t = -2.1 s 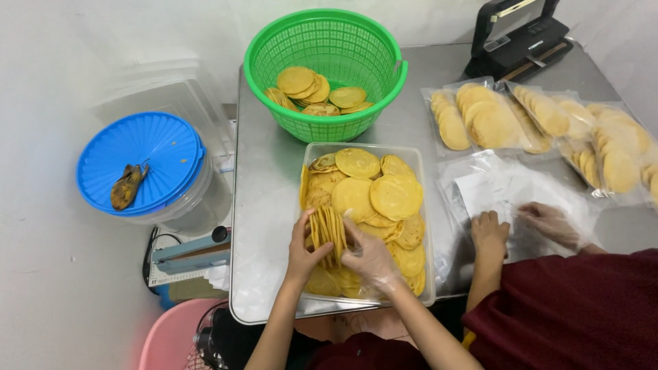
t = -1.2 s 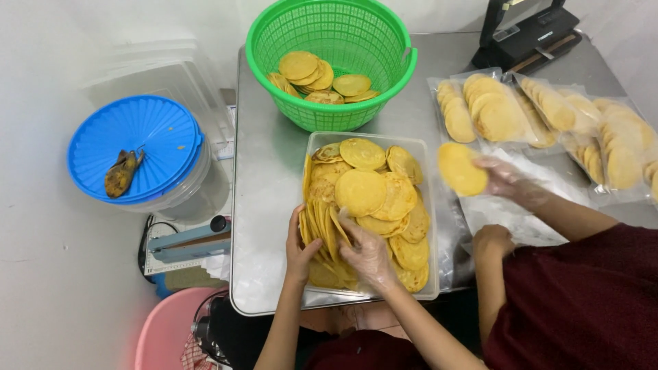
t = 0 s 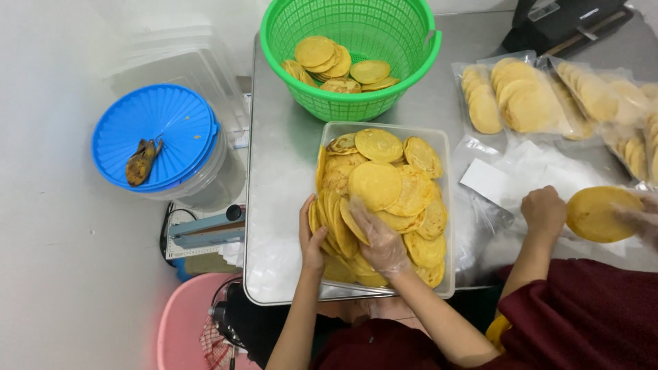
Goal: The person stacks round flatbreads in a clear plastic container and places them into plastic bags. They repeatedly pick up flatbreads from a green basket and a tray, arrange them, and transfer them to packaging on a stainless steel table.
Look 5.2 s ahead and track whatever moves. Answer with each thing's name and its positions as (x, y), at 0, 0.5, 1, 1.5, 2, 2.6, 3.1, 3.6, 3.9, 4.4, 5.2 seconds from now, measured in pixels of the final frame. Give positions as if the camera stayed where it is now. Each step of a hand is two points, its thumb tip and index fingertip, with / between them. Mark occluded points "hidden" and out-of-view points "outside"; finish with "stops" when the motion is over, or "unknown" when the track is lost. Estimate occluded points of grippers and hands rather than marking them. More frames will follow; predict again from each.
stack of yellow flatbreads: (334, 224) (324, 233) (357, 221) (371, 227) (365, 224) (325, 225) (324, 226) (335, 220) (336, 220) (347, 216) (356, 223)
brown-speckled round flatbread: (353, 220) (349, 223) (400, 137) stops
swirled yellow flatbread: hidden hidden hidden hidden (380, 214) (325, 206) (338, 215) (383, 181) (415, 167) (400, 170) (400, 170)
left hand: (322, 224)/(310, 194) (305, 216)/(319, 211) (346, 217)/(339, 187) (370, 226)/(356, 193) (363, 221)/(350, 191) (313, 201)/(334, 200) (311, 203)/(336, 202) (308, 203)/(334, 201) (306, 203)/(332, 200) (338, 211)/(333, 187) (358, 227)/(343, 192)
right hand: (357, 226)/(350, 213) (353, 229)/(351, 215) (367, 242)/(375, 206) (379, 257)/(383, 214) (387, 233)/(388, 215) (337, 220)/(333, 208) (358, 216)/(357, 206) (395, 198)/(403, 188) (419, 190)/(426, 186) (339, 241)/(360, 195) (363, 240)/(361, 211)

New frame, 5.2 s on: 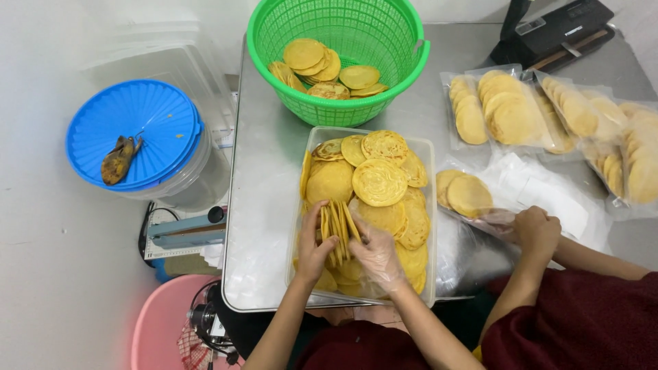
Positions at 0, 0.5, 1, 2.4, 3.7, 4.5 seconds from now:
stack of yellow flatbreads: (336, 230) (328, 231) (316, 226) (332, 232) (344, 236) (337, 234)
round yellow flatbread: (352, 223) (347, 220) (379, 182) (387, 159) stops
round yellow flatbread: hidden hidden hidden (351, 231) (376, 192) (376, 192)
left hand: (338, 235)/(325, 198) (320, 227)/(312, 198) (294, 217)/(304, 208) (327, 226)/(320, 196) (351, 254)/(343, 209) (334, 238)/(326, 205)
right hand: (343, 248)/(341, 219) (344, 233)/(345, 211) (380, 198)/(394, 183) (346, 240)/(346, 220) (346, 229)/(348, 217) (338, 246)/(340, 224)

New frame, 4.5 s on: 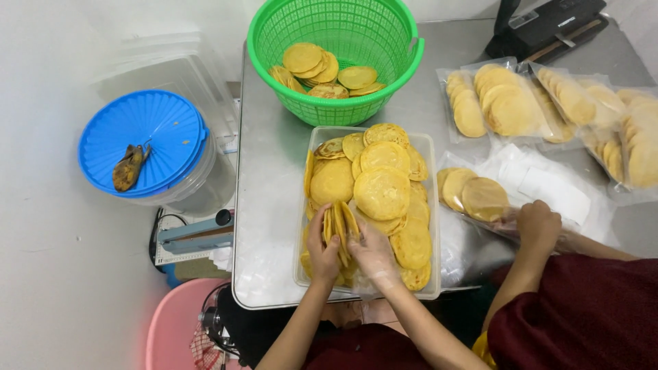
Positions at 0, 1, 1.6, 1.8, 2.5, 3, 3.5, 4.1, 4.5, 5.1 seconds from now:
stack of yellow flatbreads: (340, 230) (335, 224) (346, 226) (346, 229) (338, 220) (362, 222) (359, 224) (339, 239) (345, 242) (351, 220)
round yellow flatbread: hidden hidden hidden hidden (376, 213) (401, 197) stops
round yellow flatbread: hidden hidden hidden hidden hidden hidden (370, 210) (352, 225) (393, 177) (399, 174)
left hand: (338, 233)/(328, 202) (326, 224)/(318, 196) (350, 243)/(344, 205) (354, 245)/(344, 209) (343, 235)/(326, 195) (369, 241)/(365, 200) (369, 247)/(358, 208) (320, 217)/(324, 208) (333, 227)/(329, 201) (356, 231)/(344, 192)
right hand: (342, 242)/(343, 220) (336, 215)/(336, 199) (358, 218)/(346, 201) (358, 219)/(349, 216) (378, 207)/(372, 185) (367, 228)/(369, 199) (368, 243)/(358, 210) (359, 243)/(361, 242) (376, 219)/(392, 191) (351, 255)/(353, 212)

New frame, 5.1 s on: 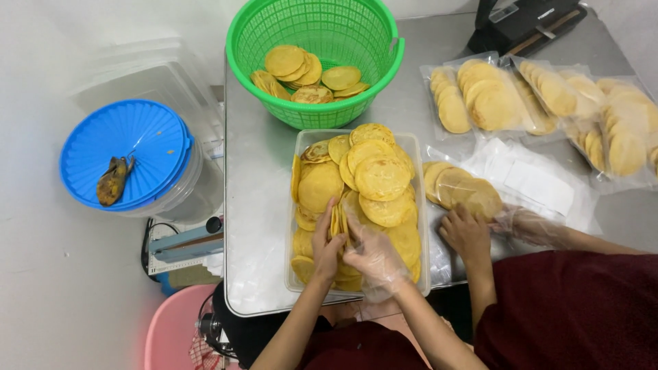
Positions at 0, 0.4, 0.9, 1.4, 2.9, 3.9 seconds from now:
stack of yellow flatbreads: (339, 224) (331, 229) (328, 230) (313, 240) (335, 236) (312, 237)
yellow flatbread with toasted patches: hidden hidden (331, 224) (322, 245) (368, 155) (368, 155)
lightly browned round flatbread: hidden hidden hidden hidden (341, 229) (377, 184)
left hand: (345, 235)/(332, 196) (333, 226)/(320, 197) (313, 212)/(318, 197) (315, 201)/(335, 203) (326, 221)/(325, 230) (303, 207)/(322, 208)
right hand: (341, 260)/(341, 217) (328, 253)/(323, 204) (338, 230)/(331, 206) (330, 252)/(315, 240) (337, 244)/(338, 218) (377, 214)/(390, 200)

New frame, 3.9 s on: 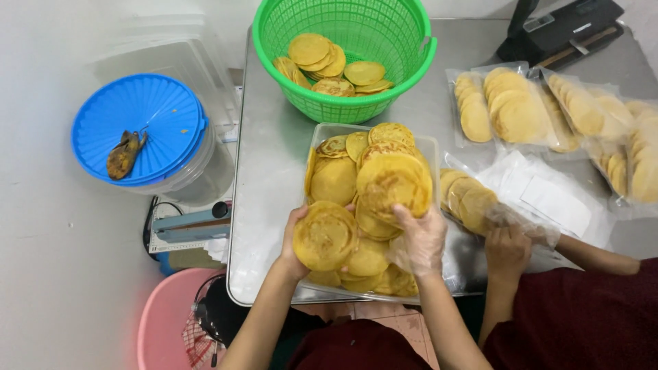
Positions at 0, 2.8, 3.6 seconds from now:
stack of yellow flatbreads: (325, 236) (323, 198) (324, 217)
lightly browned round flatbread: (395, 188) (351, 168) (351, 168)
left hand: (320, 206)/(337, 208) (337, 222)/(323, 195) (315, 234)/(319, 214)
right hand: (394, 219)/(408, 206) (377, 226)/(395, 198) (353, 236)/(365, 204)

